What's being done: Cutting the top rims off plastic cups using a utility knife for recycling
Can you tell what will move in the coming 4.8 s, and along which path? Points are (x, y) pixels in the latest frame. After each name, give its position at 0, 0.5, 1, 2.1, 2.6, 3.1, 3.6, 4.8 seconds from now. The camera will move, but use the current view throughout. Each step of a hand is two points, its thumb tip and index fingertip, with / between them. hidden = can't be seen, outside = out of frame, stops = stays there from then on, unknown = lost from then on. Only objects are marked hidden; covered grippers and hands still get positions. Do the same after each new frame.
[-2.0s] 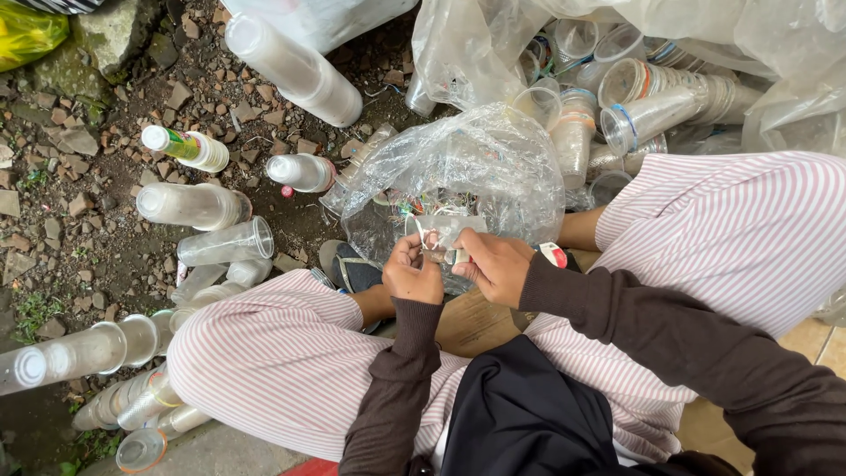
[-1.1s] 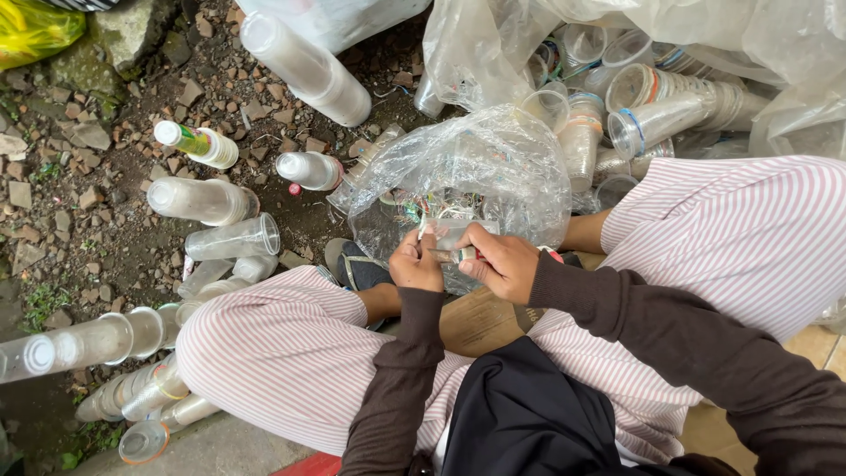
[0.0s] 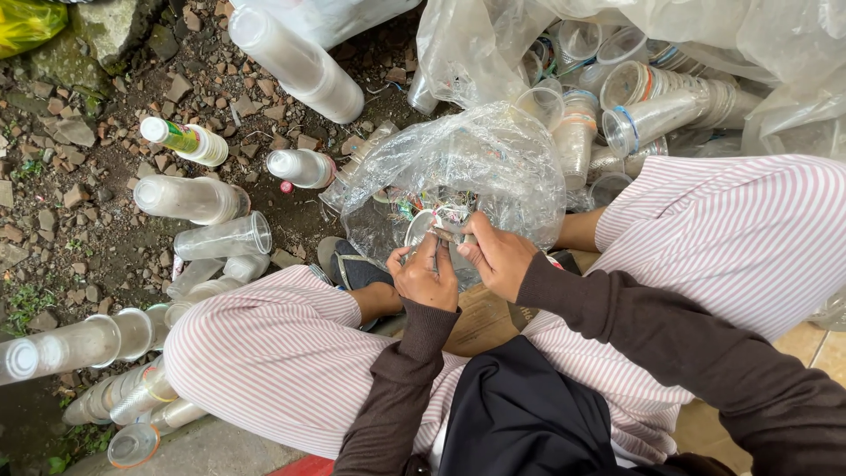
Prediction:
red, white and blue utility knife: (500, 247) (510, 235) (495, 247) (501, 226) (503, 248) (491, 226) (501, 248) (505, 220)
clear plastic cup with white rim: (436, 234) (460, 255) (429, 231) (442, 240) (424, 235) (451, 250) (441, 229) (494, 263)
left hand: (441, 239)/(436, 226) (476, 261)/(475, 264) (441, 239)/(434, 254) (465, 251)/(463, 256) (436, 241)/(438, 250) (465, 254)/(463, 262) (447, 239)/(448, 244) (494, 283)/(499, 280)
right hand: (464, 245)/(469, 237) (465, 225)/(472, 217) (466, 243)/(471, 238) (472, 216)/(477, 209) (464, 250)/(471, 235) (465, 221)/(471, 216) (461, 251)/(469, 236) (467, 215)/(478, 205)

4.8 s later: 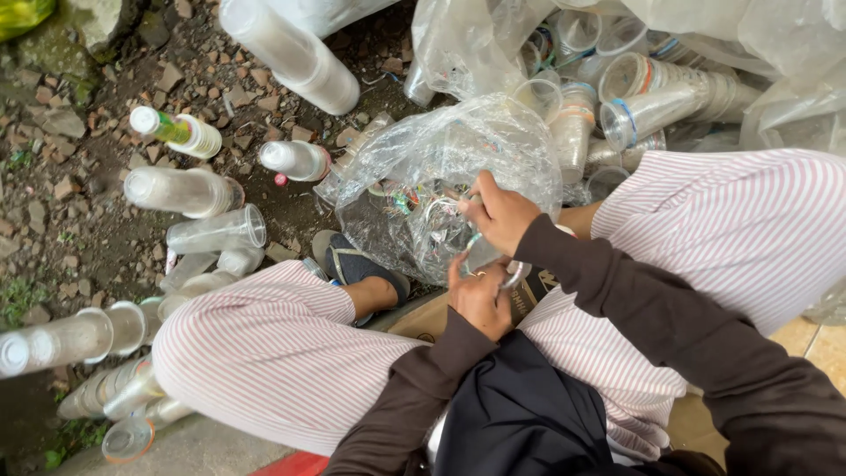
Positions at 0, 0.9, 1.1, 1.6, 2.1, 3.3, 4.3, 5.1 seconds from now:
red, white and blue utility knife: (502, 216) (486, 213) (492, 209) (490, 243) (502, 228) (496, 233) (490, 217) (513, 234)
clear plastic cup with white rim: (492, 259) (441, 229) (444, 225) (417, 222) (444, 240) (443, 228) (445, 233) (430, 235)
left hand: (492, 279)/(497, 276) (438, 243)/(408, 201) (441, 235)/(397, 203) (434, 233)/(430, 246) (466, 252)/(466, 264) (452, 247)/(434, 223) (464, 244)/(463, 254) (449, 244)/(449, 255)
right hand: (464, 211)/(476, 201) (460, 227)/(472, 216) (466, 219)/(481, 216) (458, 245)/(464, 231) (461, 224)/(472, 213) (457, 232)/(472, 218) (459, 219)/(478, 205) (462, 231)/(456, 211)

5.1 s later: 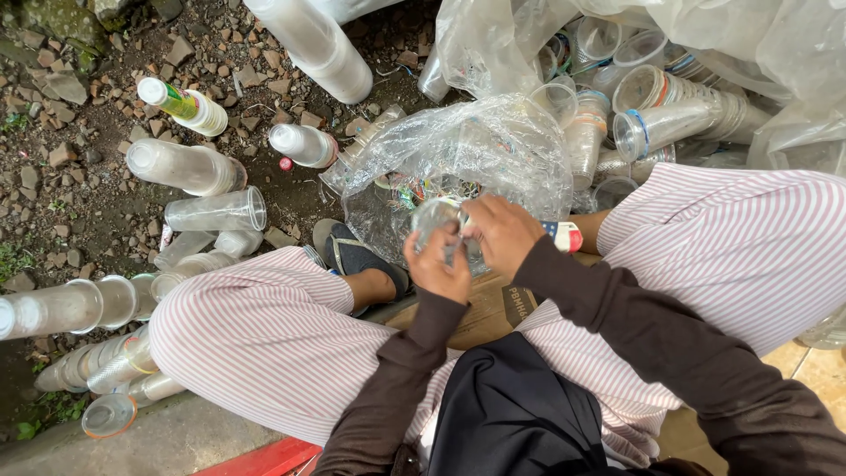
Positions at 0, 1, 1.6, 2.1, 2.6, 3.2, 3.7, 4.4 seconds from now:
red, white and blue utility knife: (522, 231) (509, 236) (503, 234) (507, 238) (506, 206) (506, 238) stops
left hand: (457, 237)/(456, 248) (441, 227)/(443, 240) (439, 233)/(437, 239) (443, 235)/(442, 242) (466, 237)/(463, 242) (446, 227)/(445, 231) (445, 228)/(448, 233) (434, 229)/(436, 238)
right hand: (471, 224)/(466, 205) (458, 245)/(468, 223) (461, 237)/(469, 220) (456, 241)/(465, 224) (478, 205)/(484, 192) (465, 240)/(471, 224) stops

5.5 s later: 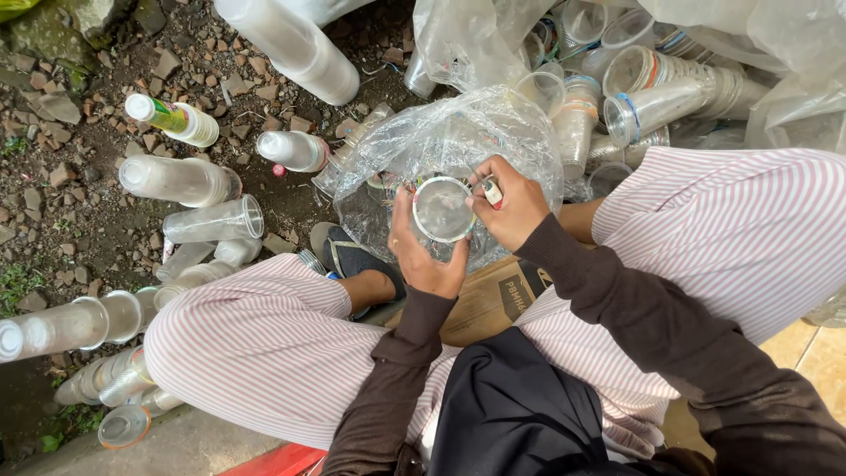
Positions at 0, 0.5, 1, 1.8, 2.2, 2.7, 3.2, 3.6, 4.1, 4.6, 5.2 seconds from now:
red, white and blue utility knife: (492, 192) (483, 209) (496, 223) (514, 225) (553, 180) (476, 208) (476, 212) (489, 200) (500, 194) (497, 219) (504, 219)
clear plastic cup with white rim: (443, 210) (445, 221) (395, 207) (406, 214) (421, 217) (431, 210) (430, 209) (441, 206) (437, 214) (425, 213) (425, 216)
left hand: (461, 228)/(420, 200) (432, 241)/(422, 189) (421, 224)/(421, 222) (428, 233)/(418, 215) (434, 241)/(429, 219) (441, 231)/(436, 218) (438, 226)/(393, 205) (456, 218)/(399, 213) (461, 223)/(457, 238) (441, 218)/(440, 239) (451, 226)/(454, 231)
right hand: (472, 204)/(472, 184) (465, 214)/(472, 210) (461, 220)/(464, 203) (459, 230)/(465, 216) (481, 179)/(497, 165) (463, 217)/(467, 203) (465, 215)/(472, 208) (466, 204)/(474, 202) (469, 192)/(476, 182) (460, 223)/(472, 204) (464, 216)/(474, 202)

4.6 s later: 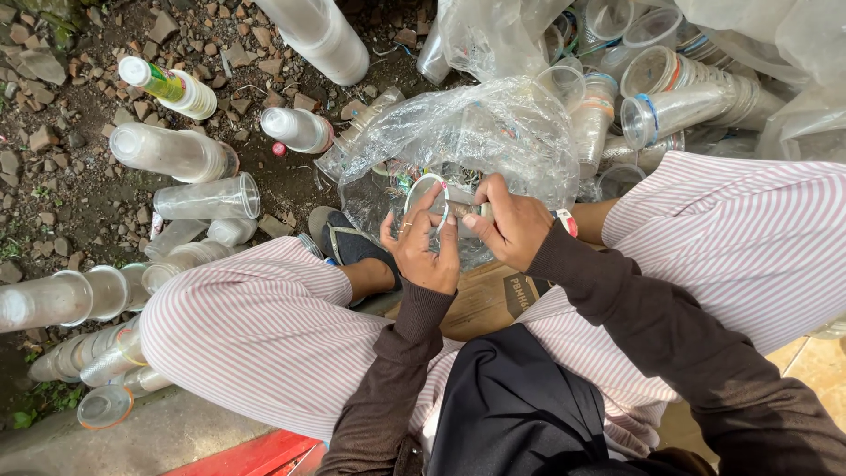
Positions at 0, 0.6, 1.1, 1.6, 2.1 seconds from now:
red, white and blue utility knife: (509, 216) (516, 215) (519, 215) (522, 205) (528, 216)
clear plastic cup with white rim: (436, 205) (435, 208) (437, 210) (453, 214) (459, 219)
left hand: (452, 211)/(450, 232) (461, 220)/(464, 225) (453, 220)/(458, 214) (470, 225)/(472, 236) (476, 236)/(478, 249)
right hand: (471, 217)/(483, 199) (475, 211)/(486, 197) (474, 216)/(486, 199) (491, 197)/(498, 195) (485, 203)/(494, 200)

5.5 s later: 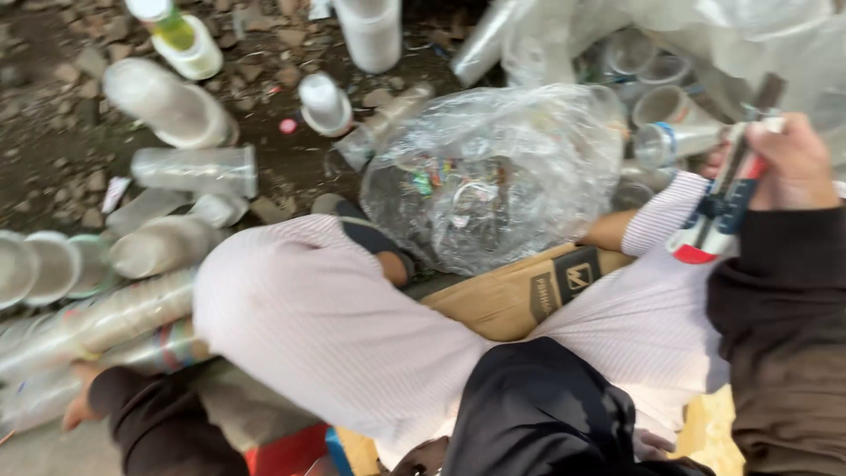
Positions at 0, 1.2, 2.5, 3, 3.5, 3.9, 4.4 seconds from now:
red, white and blue utility knife: (727, 178) hidden outside outside (837, 161) outside outside
clear plastic cup with blue rim: (681, 141) (741, 133) outside outside (822, 128) outside outside
clear plastic cup: hidden hidden (777, 135) (804, 134) (744, 143) (702, 171) hidden
left hand: (137, 302)/(115, 347) (337, 388)/(322, 378) (725, 167)/(728, 190) (739, 158)/(737, 174) (645, 140)/(645, 167) (663, 155)/(651, 180) (753, 144)/(753, 133)
right hand: (760, 133)/(764, 127) (680, 132)/(688, 130) outside outside outside outside outside

